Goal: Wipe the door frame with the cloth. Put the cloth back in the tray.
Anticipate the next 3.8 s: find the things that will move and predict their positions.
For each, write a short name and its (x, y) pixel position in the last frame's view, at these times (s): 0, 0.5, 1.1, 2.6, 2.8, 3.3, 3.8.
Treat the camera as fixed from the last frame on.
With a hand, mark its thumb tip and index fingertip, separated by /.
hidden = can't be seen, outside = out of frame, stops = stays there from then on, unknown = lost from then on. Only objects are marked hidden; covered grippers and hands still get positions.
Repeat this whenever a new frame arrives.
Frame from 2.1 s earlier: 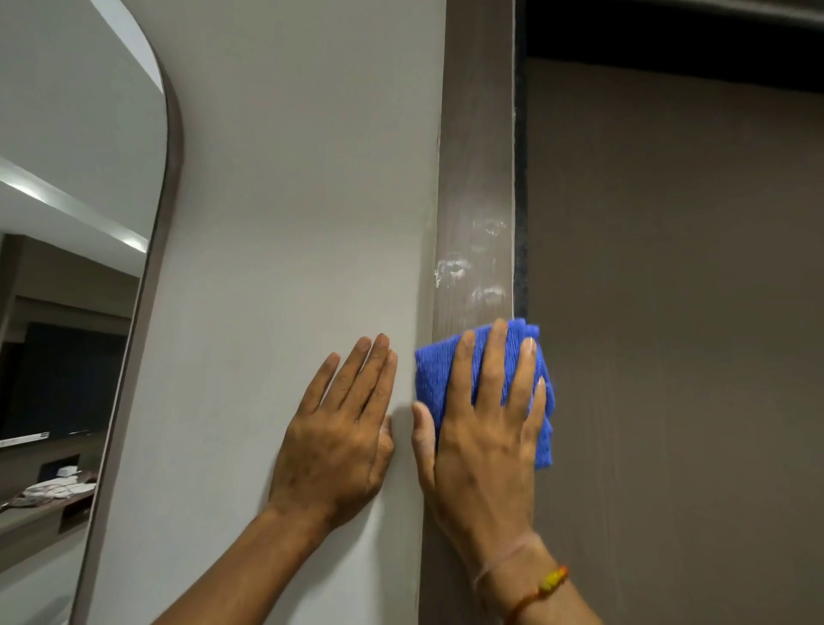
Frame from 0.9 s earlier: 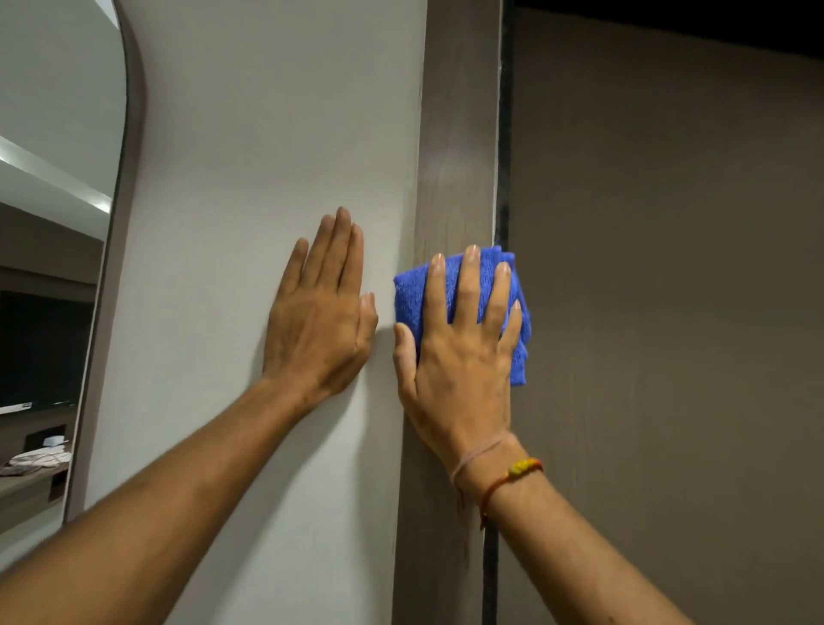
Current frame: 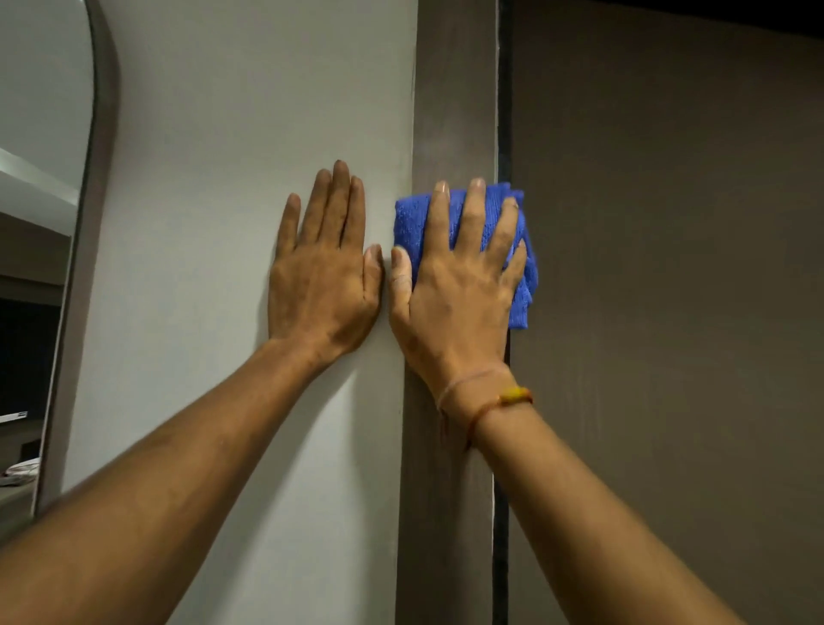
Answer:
blue microfiber cloth: (467, 249) (467, 257) (464, 301) (465, 231) (467, 306) outside hidden
left hand: (373, 243)/(348, 172) (367, 246)/(345, 178) (362, 253)/(336, 187) (361, 251)/(337, 189) (363, 275)/(344, 209) outside unknown
right hand: (395, 249)/(444, 188) (398, 262)/(445, 202) (392, 320)/(439, 253) (391, 248)/(434, 180) (399, 328)/(434, 255) outside unknown

